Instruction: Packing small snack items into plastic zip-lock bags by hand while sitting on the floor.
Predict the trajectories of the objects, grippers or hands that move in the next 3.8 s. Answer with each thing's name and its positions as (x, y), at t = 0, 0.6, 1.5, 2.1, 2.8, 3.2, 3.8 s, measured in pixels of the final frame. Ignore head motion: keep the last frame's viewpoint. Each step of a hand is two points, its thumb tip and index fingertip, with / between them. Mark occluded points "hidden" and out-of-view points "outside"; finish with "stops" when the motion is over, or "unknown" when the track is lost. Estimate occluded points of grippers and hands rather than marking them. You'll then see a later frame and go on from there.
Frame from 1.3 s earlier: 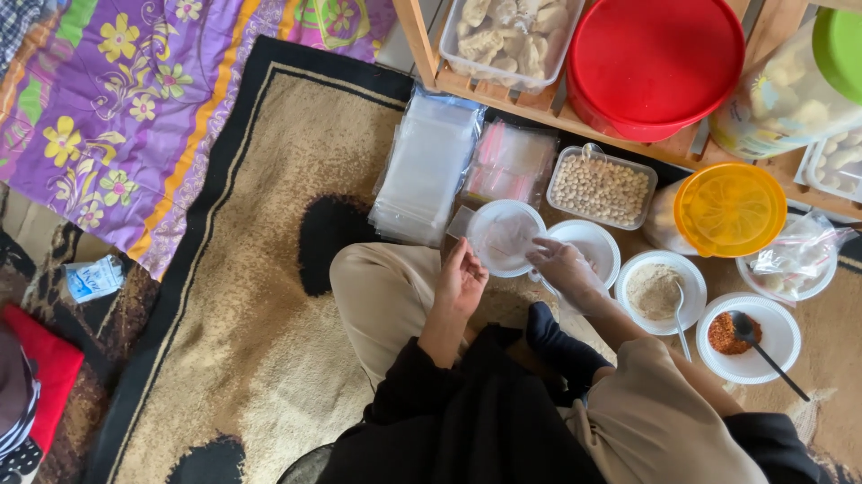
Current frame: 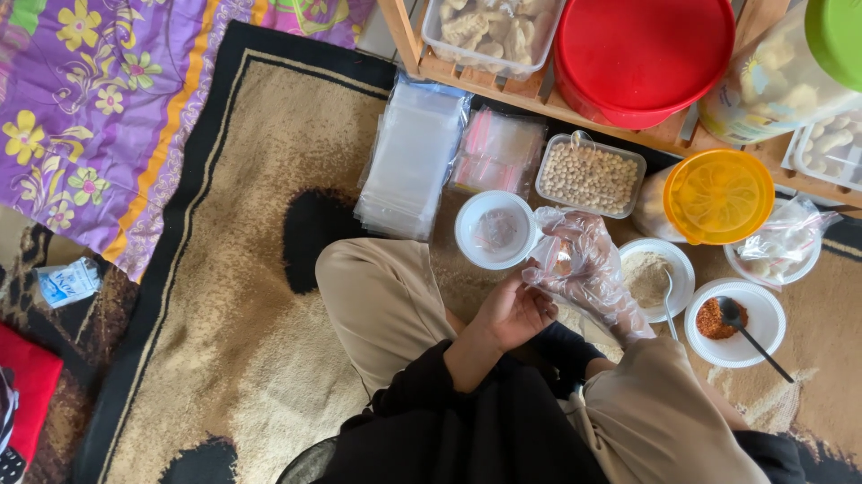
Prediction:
left hand: (530, 259)/(537, 273) (535, 255)/(541, 239) (557, 292)/(559, 247) (556, 286)/(558, 246) (563, 280)/(557, 234) (567, 271)/(561, 232) (562, 266)/(568, 236)
right hand: (542, 269)/(559, 225) (537, 309)/(558, 223) (543, 261)/(545, 221) (548, 292)/(562, 230) (592, 260)/(568, 216) (568, 254)/(562, 214) (561, 254)/(588, 195)

